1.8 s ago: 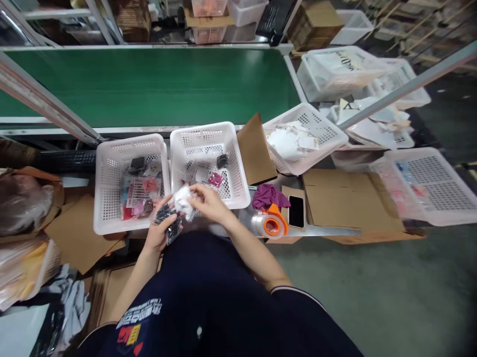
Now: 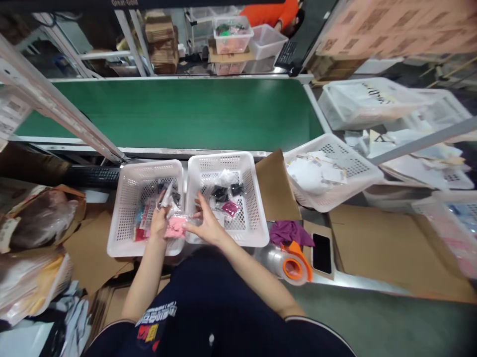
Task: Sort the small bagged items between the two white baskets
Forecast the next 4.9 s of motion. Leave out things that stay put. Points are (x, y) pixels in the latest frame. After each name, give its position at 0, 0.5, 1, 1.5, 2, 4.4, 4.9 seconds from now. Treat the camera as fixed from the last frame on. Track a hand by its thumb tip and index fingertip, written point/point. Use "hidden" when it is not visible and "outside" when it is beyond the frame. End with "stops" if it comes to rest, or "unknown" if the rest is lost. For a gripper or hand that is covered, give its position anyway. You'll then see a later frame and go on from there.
printed pink and white card: (151, 213) (151, 213) (151, 213) (151, 213) (151, 213) hidden (84, 227)
bag of salmon pink pieces: (186, 227) (199, 229) (206, 224) (211, 220) (214, 218) stops
bag of black pieces: hidden (183, 209) (192, 205) (184, 219) (150, 218) hidden (74, 232)
bag with white label: hidden hidden (201, 210) (201, 225) (235, 207) (233, 210) (233, 210)
right hand: (182, 227)/(196, 193) (203, 220)/(198, 203) (202, 219)/(208, 199) (198, 229)/(195, 211) (227, 212)/(235, 198) (151, 201)/(157, 183) (142, 199)/(147, 190)

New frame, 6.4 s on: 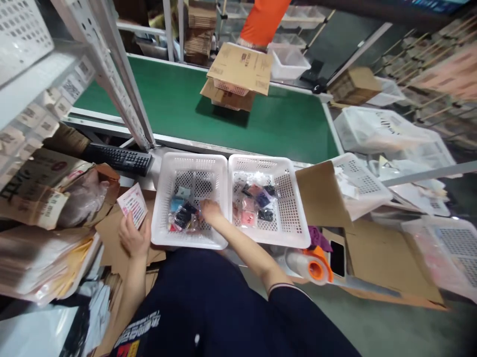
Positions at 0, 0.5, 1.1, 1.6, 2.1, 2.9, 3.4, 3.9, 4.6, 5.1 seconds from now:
printed pink and white card: (133, 205) (122, 199) (104, 190) (115, 207) (114, 206) (128, 208) (126, 194) (118, 208) (129, 196) (122, 204)
bag of dark navy pieces: (183, 217) (183, 217) (183, 217) (183, 217) (195, 204) (242, 202) stops
bag of bright pink pieces: (177, 218) (177, 218) (177, 218) (177, 218) (177, 218) (177, 218) (177, 218) (192, 211) (270, 207) (270, 207)
bag of cream pieces: hidden hidden hidden hidden hidden hidden hidden (175, 220) (175, 220) (201, 221)
right hand: (205, 212)/(201, 202) (183, 216)/(190, 216) (263, 198)/(268, 188) (197, 217)/(198, 203) (202, 204)/(202, 205) (203, 216)/(203, 206) (185, 218)/(189, 208) (195, 215)/(189, 206) (179, 217)/(189, 208) (210, 218)/(207, 215)

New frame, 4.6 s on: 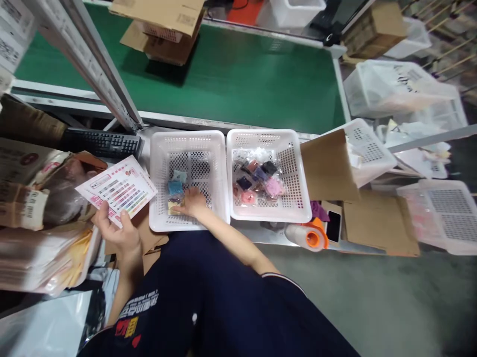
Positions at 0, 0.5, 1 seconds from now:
printed pink and white card: (118, 189) (112, 198) hidden
bag of cream pieces: (174, 207) (201, 207) (242, 190)
right hand: (177, 205)/(188, 194) (210, 203)/(207, 199) (183, 191)/(184, 175)

